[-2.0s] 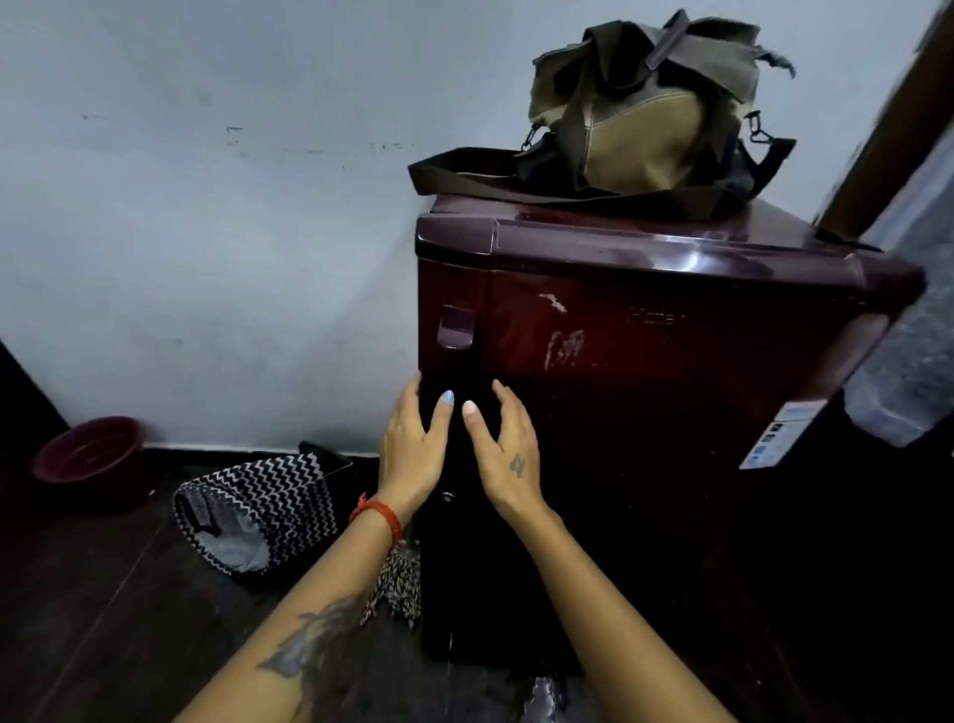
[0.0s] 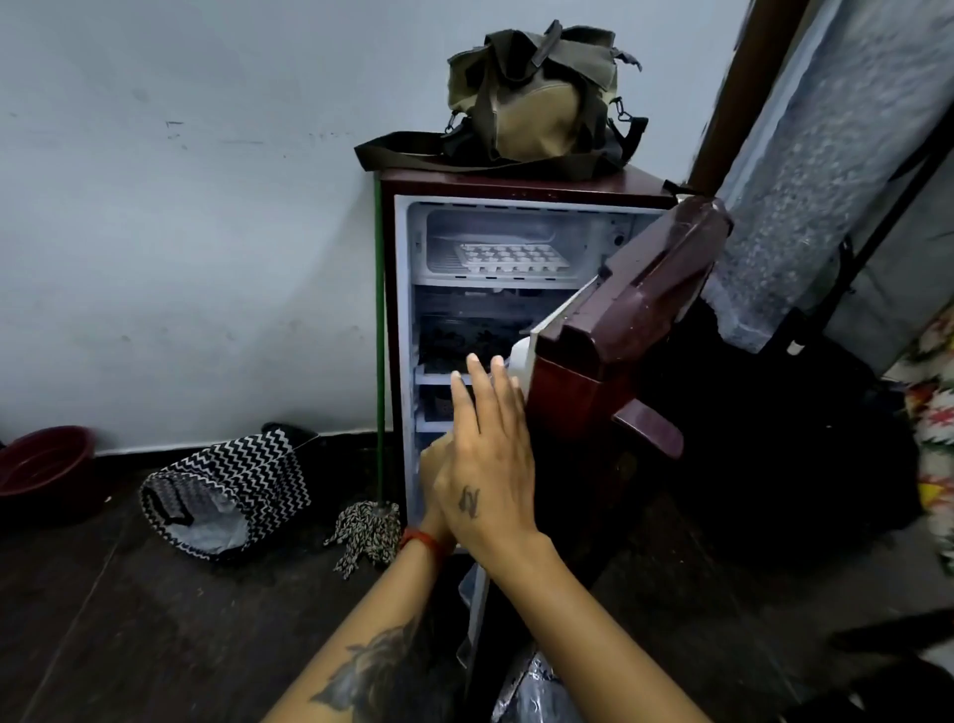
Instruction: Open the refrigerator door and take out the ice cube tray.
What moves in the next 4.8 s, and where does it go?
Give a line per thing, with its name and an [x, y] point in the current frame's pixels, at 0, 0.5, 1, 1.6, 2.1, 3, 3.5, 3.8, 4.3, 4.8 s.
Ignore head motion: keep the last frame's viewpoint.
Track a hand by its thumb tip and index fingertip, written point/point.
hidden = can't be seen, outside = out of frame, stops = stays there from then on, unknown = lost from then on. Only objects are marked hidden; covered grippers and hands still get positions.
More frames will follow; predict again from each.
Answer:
maroon refrigerator door: hidden hidden [772, 483] [821, 462] [809, 442] [769, 460] stops

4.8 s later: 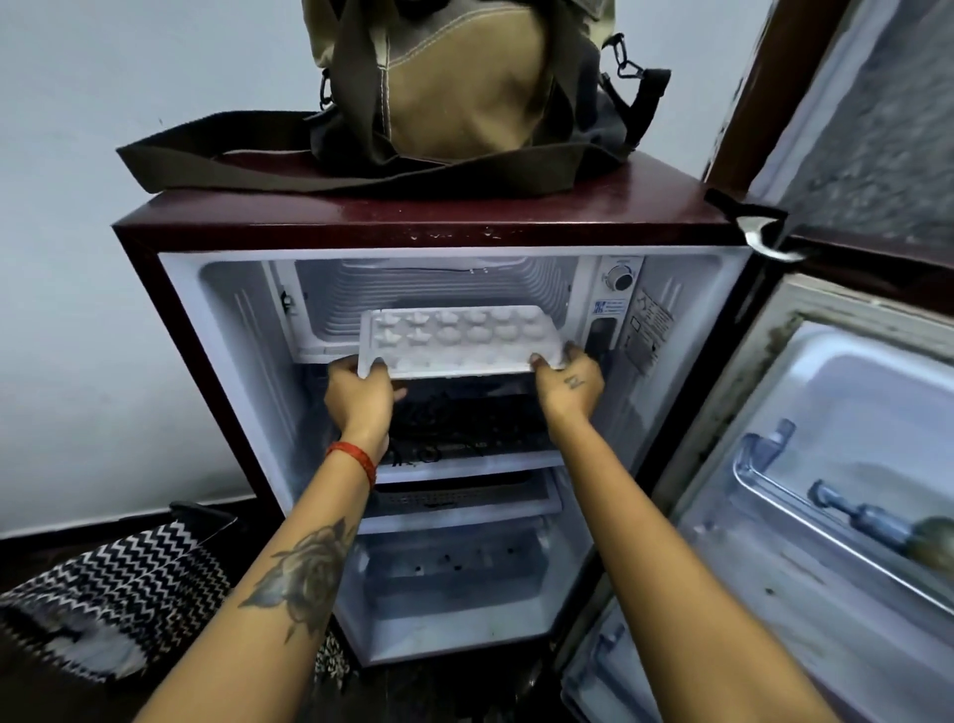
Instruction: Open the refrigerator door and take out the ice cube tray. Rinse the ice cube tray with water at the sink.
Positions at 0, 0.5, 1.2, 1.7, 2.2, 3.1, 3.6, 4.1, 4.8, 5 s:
white ice cube tray: [459, 340] [517, 500] outside hidden hidden hidden hidden hidden hidden hidden
left hand: [377, 362]/[368, 360] [389, 533]/[391, 506] outside outside unknown
right hand: [534, 354]/[553, 354] [622, 526]/[633, 528] outside unknown

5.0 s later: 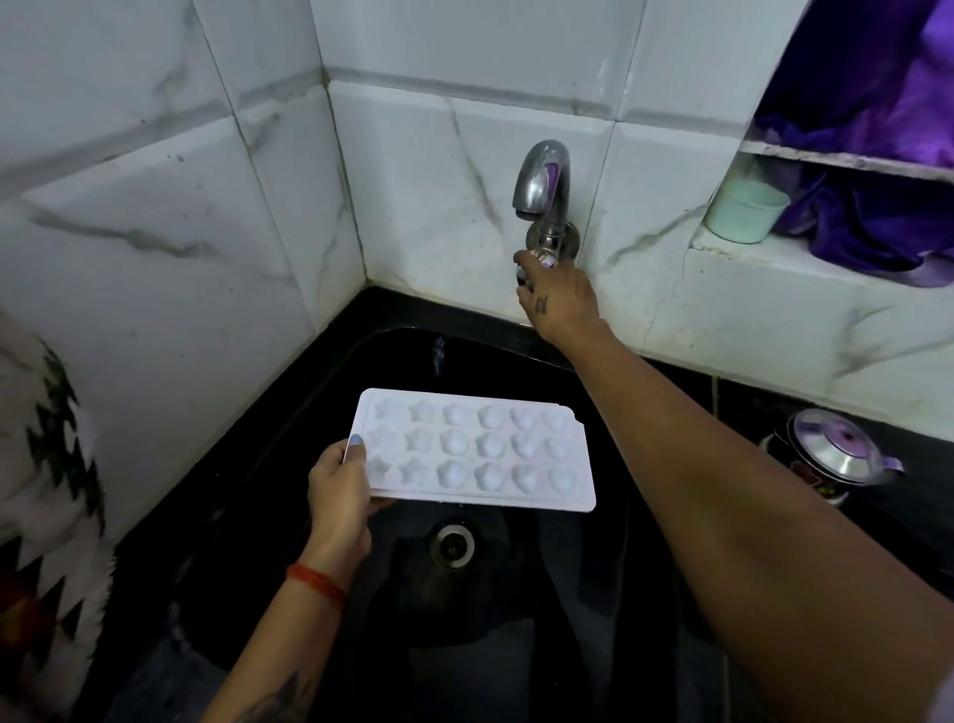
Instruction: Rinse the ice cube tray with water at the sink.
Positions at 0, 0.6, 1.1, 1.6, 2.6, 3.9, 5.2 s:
white ice cube tray: [473, 449] [476, 460] [498, 409] [530, 387] [534, 380] [499, 363] [522, 418]
left hand: [359, 437]/[373, 436] [364, 443]/[382, 444] [386, 394]/[404, 392] [430, 381]/[429, 346] [434, 379]/[437, 342] [420, 438]/[430, 416] [421, 391]/[437, 389]
right hand: [524, 285]/[524, 270] [561, 442]/[569, 455] [595, 415]/[599, 389] [641, 403]/[644, 382] [628, 411]/[635, 396] [563, 305]/[573, 297] [607, 379]/[616, 420]

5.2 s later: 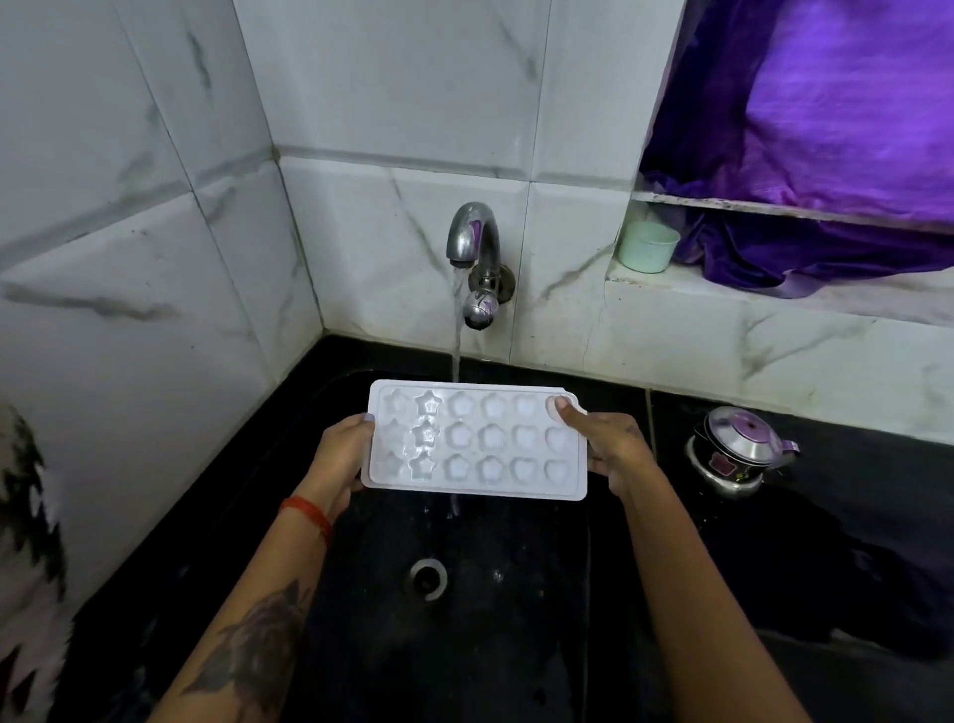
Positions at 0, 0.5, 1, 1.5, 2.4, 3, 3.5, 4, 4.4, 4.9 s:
white ice cube tray: [475, 440] [525, 425] [526, 417] [463, 408] [374, 403] [417, 384] [468, 390] [497, 396] [476, 394] [494, 407]
left hand: [381, 425]/[396, 421] [426, 407]/[441, 403] [437, 386]/[449, 382] [370, 384]/[381, 387] [270, 393]/[282, 398] [320, 381]/[332, 380] [377, 372]/[385, 372] [405, 376]/[418, 374] [382, 385]/[391, 382] [409, 399]/[415, 393]
right hand: [545, 397]/[559, 433] [614, 423]/[611, 425] [615, 432]/[610, 425] [548, 416]/[546, 408] [459, 392]/[464, 390] [498, 364]/[504, 355] [548, 386]/[554, 379] [579, 389]/[587, 385] [553, 376]/[564, 372] [566, 390]/[581, 403]

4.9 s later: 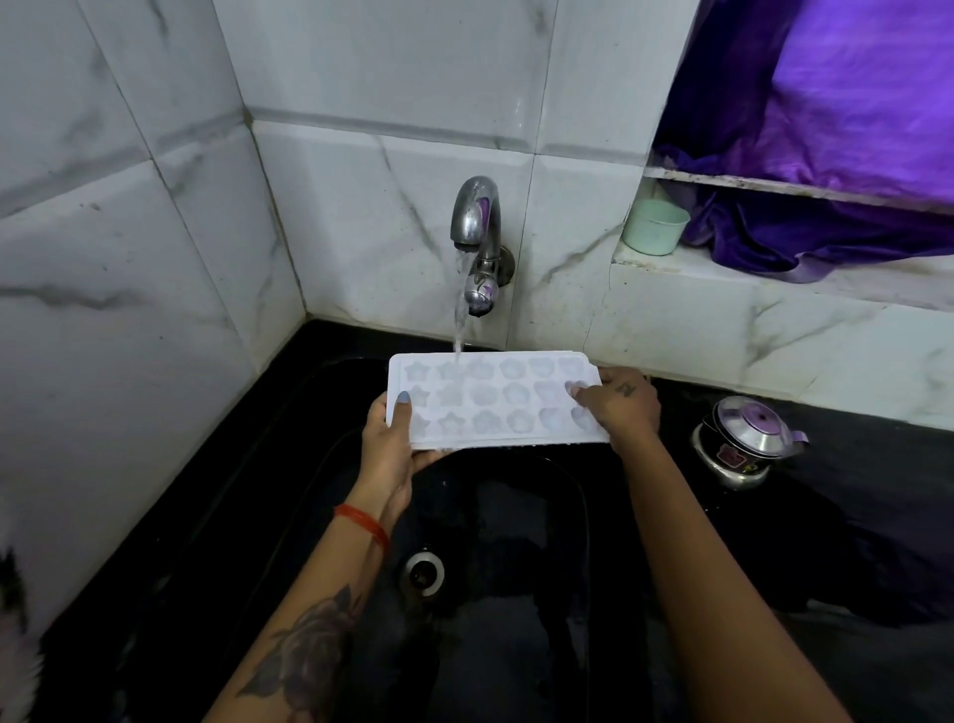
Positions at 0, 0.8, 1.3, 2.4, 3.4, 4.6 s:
white ice cube tray: [496, 400] [423, 405] [411, 417] [445, 423] [454, 478] [465, 492]
left hand: [406, 393]/[411, 385] [321, 397]/[331, 393] [307, 410]/[318, 406] [344, 412]/[355, 407] [340, 471]/[355, 467] [338, 470]/[361, 476]
right hand: [571, 381]/[586, 393] [509, 384]/[522, 382] [467, 275]/[480, 311] [475, 276]/[470, 297] [526, 455]/[542, 435] [547, 464]/[548, 437]

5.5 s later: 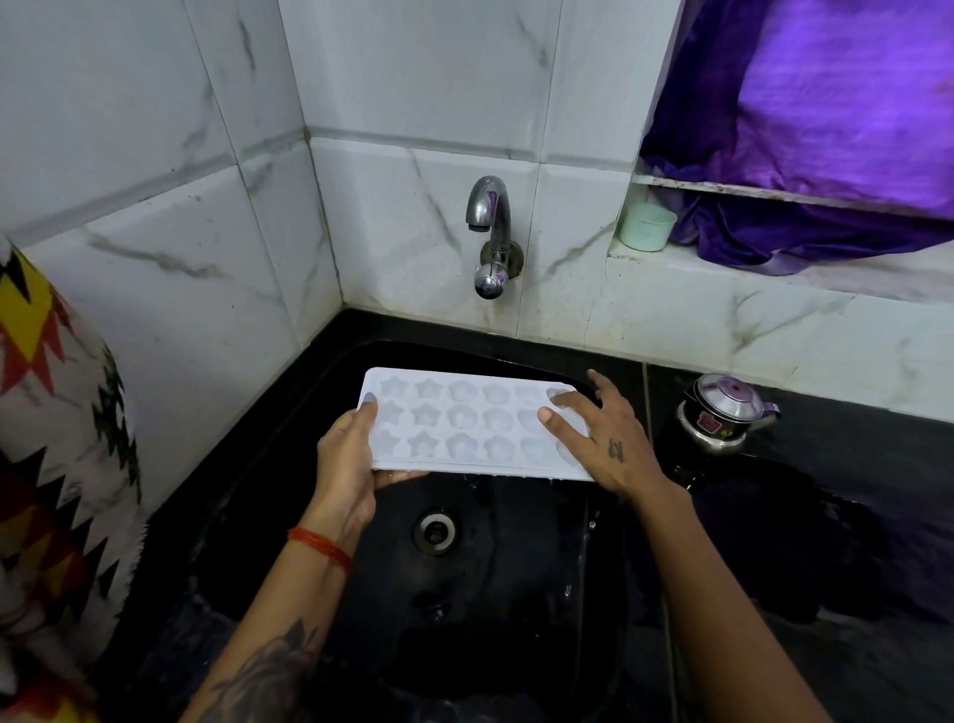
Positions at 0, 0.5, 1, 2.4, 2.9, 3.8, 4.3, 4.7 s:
right hand: [543, 415]/[546, 402] [521, 411]/[534, 395] [508, 413]/[514, 395] [514, 413]/[520, 395] [484, 409]/[487, 391] [484, 413]/[485, 390] [484, 418]/[486, 397] [481, 405]/[486, 384]

